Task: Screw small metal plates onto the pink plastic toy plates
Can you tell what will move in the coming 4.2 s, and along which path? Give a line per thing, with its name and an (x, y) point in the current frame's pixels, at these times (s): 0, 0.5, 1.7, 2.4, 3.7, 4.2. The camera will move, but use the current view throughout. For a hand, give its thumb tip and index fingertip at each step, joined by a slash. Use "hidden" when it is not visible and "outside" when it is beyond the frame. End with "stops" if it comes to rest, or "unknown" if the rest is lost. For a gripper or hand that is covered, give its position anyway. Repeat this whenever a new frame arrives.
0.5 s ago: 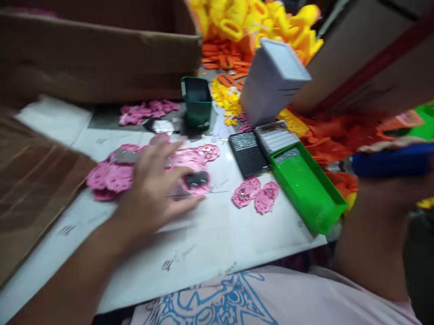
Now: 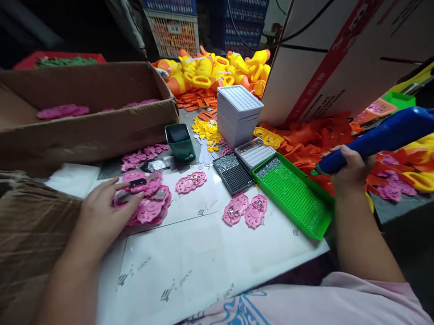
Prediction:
blue electric screwdriver: (376, 140) hidden (326, 169) stops
black screw tray: (233, 173) (233, 174) (203, 236) (198, 260) (191, 256) (193, 254)
left hand: (141, 193)/(133, 186) (234, 186)/(222, 180) (183, 244)/(185, 228) (182, 220)/(190, 211) (174, 223)/(177, 216) (173, 221)/(176, 212)

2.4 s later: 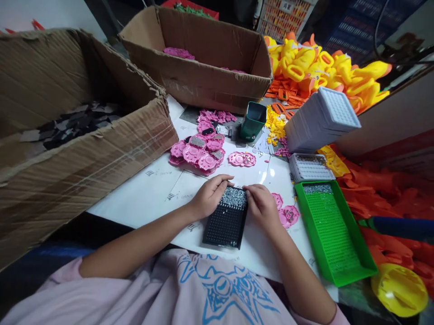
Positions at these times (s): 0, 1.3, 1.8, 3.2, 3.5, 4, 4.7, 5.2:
black screw tray: (227, 218) (226, 212) (228, 211) (200, 201) (198, 193) (205, 197) (205, 199) (203, 207)
left hand: (229, 181)/(235, 178) (222, 179)/(226, 175) (223, 177)/(226, 172) (174, 197)/(174, 195) (172, 205)/(173, 194) (181, 221)/(180, 199) (172, 217)/(172, 199) (175, 229)/(175, 214)
right hand: (249, 194)/(241, 186) (225, 223)/(223, 207) (216, 218)/(216, 200) (200, 215)/(222, 184) (203, 196)/(218, 174) (217, 195)/(224, 172) (242, 198)/(226, 174) (257, 194)/(235, 168)

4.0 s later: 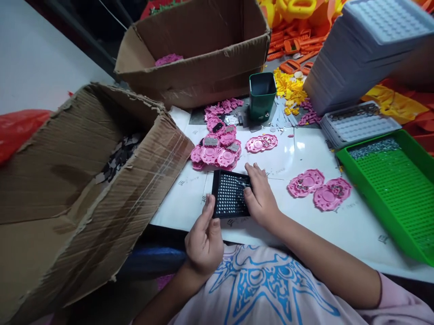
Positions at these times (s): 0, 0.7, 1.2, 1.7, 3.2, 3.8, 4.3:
black screw tray: (232, 194) (234, 195) (235, 203) (238, 202) (268, 177) (293, 142) (300, 143)
left hand: (217, 221)/(210, 202) (209, 219)/(203, 203) (215, 227)/(211, 216) (242, 225)/(226, 189) (273, 192)/(271, 150) (319, 140)/(298, 111) (324, 140)/(300, 109)
right hand: (243, 189)/(244, 165) (270, 186)/(247, 165) (286, 179)/(254, 157) (270, 193)/(255, 159) outside (420, 152)/outside (410, 151)/(432, 120)

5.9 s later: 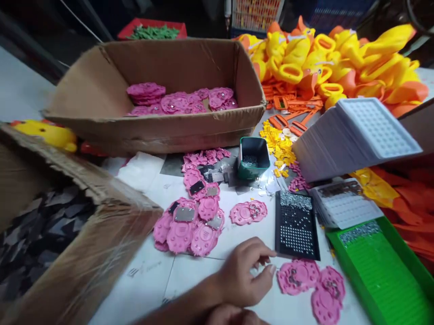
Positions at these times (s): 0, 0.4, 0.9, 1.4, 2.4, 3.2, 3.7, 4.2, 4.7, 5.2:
pink toy plate: (248, 213) (248, 213) (248, 213) (253, 208) (257, 259) (253, 291) (254, 286) (251, 298) stops
small grey metal plate: hidden hidden hidden hidden (264, 247) (255, 262) (255, 263) (252, 276) stops
left hand: (270, 269)/(277, 260) (278, 261)/(281, 256) (290, 278)/(286, 269) (263, 237)/(255, 207) (262, 272)/(245, 237) (249, 279)/(258, 258) (250, 266)/(254, 260) (246, 280)/(253, 274) stops

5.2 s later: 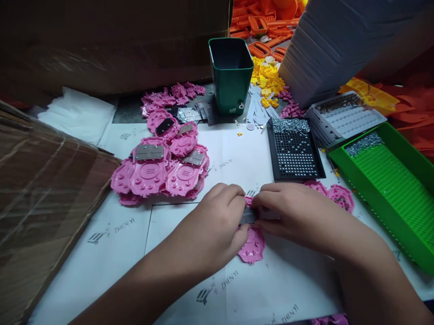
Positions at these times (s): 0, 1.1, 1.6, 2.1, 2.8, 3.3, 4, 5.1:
blue electric screwdriver: hidden outside hidden hidden hidden outside hidden (417, 156)
pink toy plate: (251, 235) (247, 229) (250, 227) (256, 215) (261, 205) (264, 207) (267, 209) (268, 210)
small grey metal plate: (249, 216) (246, 211) (249, 211) (254, 199) (262, 189) (265, 192) (267, 194) (267, 195)
left hand: (243, 221)/(246, 216) (247, 215)/(245, 211) (247, 212)/(248, 209) (257, 204)/(253, 200) (263, 194)/(263, 186) (262, 197)/(265, 191) (263, 198)/(267, 191) (267, 198)/(270, 193)
right hand: (263, 219)/(267, 219) outside unknown

